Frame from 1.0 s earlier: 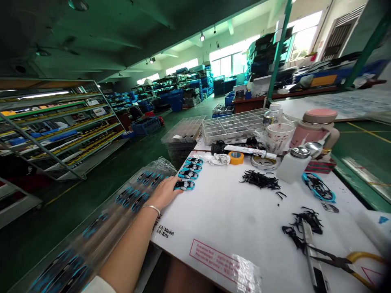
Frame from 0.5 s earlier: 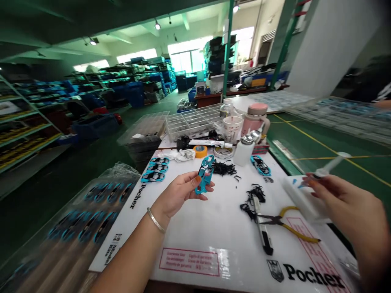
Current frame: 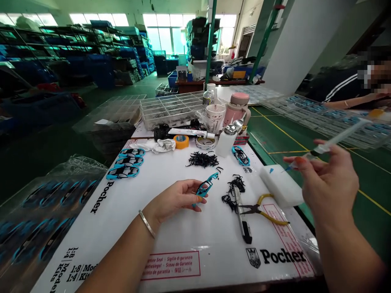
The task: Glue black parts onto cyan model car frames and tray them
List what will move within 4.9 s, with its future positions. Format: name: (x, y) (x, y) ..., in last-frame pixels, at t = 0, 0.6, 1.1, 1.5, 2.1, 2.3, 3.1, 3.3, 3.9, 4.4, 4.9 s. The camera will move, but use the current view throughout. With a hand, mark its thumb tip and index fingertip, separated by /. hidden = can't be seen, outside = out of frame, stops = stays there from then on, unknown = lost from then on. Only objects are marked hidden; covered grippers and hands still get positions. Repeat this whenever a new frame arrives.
cyan model car frame: (206, 186) (214, 198) stops
clear glue syringe: (327, 146) (262, 176) (273, 187) (269, 189) (259, 193) (259, 193) (262, 194) (262, 194) (261, 194) (260, 205) (299, 173)
left hand: (205, 199)/(209, 189) (210, 210)/(213, 197) (211, 212)/(213, 198) (211, 210)/(213, 198) (211, 210)/(213, 198) (212, 210)/(213, 198) (212, 210)/(213, 198) (211, 210)/(213, 198) (211, 210)/(213, 198) (212, 209)/(213, 198) (208, 211)/(209, 183)
right hand: (294, 159)/(310, 143) (288, 166)/(258, 189) (309, 173)/(273, 200) (290, 178)/(271, 202) (286, 180)/(271, 203) (285, 181)/(270, 203) (288, 181)/(274, 204) (288, 181)/(274, 203) (287, 180)/(274, 201) (272, 203)/(265, 219) (367, 166)/(325, 175)

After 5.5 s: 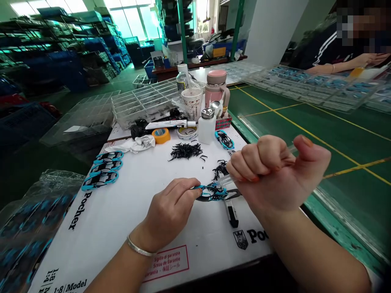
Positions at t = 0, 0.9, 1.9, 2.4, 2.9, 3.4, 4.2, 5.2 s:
cyan model car frame: (210, 192) (211, 193) (210, 192) (210, 192) (209, 192) (208, 191) (172, 169) (173, 163)
clear glue syringe: (263, 164) (257, 171) (261, 170) (262, 170) (261, 171) (268, 167) (304, 151) (299, 147)
left hand: (193, 195)/(199, 195) (195, 196)/(202, 195) (193, 195)/(200, 195) (192, 195)/(199, 194) (193, 194)/(199, 194) (190, 194)/(197, 193) (169, 178)/(158, 162) (168, 177)/(167, 163)
right hand: (306, 133)/(281, 168) (293, 141)/(276, 173) (301, 139)/(279, 173) (301, 140)/(281, 173) (293, 142)/(280, 174) (315, 133)/(292, 167) (311, 116)/(319, 133) (225, 160)/(222, 161)

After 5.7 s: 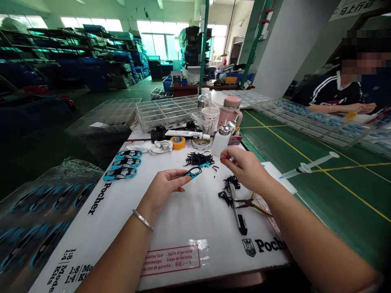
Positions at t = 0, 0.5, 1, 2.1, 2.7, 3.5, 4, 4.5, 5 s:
cyan model car frame: (197, 170) (198, 171) (205, 175) (197, 178) (198, 181) (194, 184) (197, 178) (195, 175) (198, 173)
left hand: (192, 176)/(190, 171) (184, 178)/(194, 173) (192, 184)/(198, 176) (198, 181)/(196, 178) (196, 182)/(195, 178) (192, 178)/(194, 182) (194, 181)/(194, 176) (196, 181)/(192, 171) (198, 184)/(192, 170)
right hand: (224, 160)/(223, 161) (201, 174)/(199, 176) (205, 180)/(195, 182) (206, 175)/(201, 179) (206, 179)/(200, 183) (205, 178)/(197, 182) (205, 176)/(200, 181) (203, 177)/(200, 179) (201, 177)/(203, 163)

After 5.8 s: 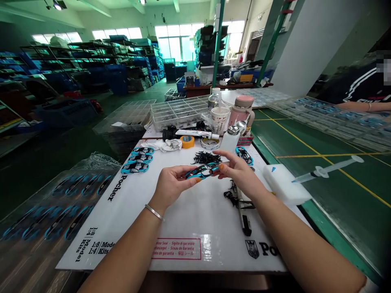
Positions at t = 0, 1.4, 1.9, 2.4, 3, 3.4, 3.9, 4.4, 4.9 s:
cyan model car frame: (203, 171) (203, 172) (204, 172) (196, 163) (186, 160) (197, 171) (209, 177) (209, 177) (213, 177)
small black plastic part: hidden hidden hidden hidden (221, 165) (225, 161) (211, 169) hidden hidden
left hand: (200, 179)/(198, 167) (201, 179)/(198, 169) (201, 180)/(197, 169) (194, 172)/(189, 161) (182, 170)/(182, 158) (194, 182)/(193, 164) (200, 182)/(208, 175) (201, 183)/(209, 177) (200, 185)/(212, 181)
right hand: (215, 165)/(212, 153) (209, 169)/(204, 165) (204, 175)/(204, 166) (221, 157)/(219, 150) (226, 167)/(224, 166) (229, 162)/(227, 164) (217, 168)/(214, 171) (217, 169)/(214, 172) (214, 173)/(210, 168)

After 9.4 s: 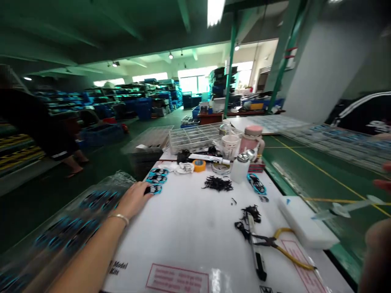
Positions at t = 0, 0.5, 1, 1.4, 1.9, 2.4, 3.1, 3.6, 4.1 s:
cyan model car frame: (153, 190) (197, 190) (206, 204) (212, 217) stops
clear glue syringe: (340, 210) (314, 201) (285, 191) (258, 182) (251, 209) (244, 213) stops
left hand: (152, 193)/(152, 188) (197, 189)/(202, 188) (208, 212)/(211, 200) (215, 229)/(215, 212) (216, 233)/(216, 215) stops

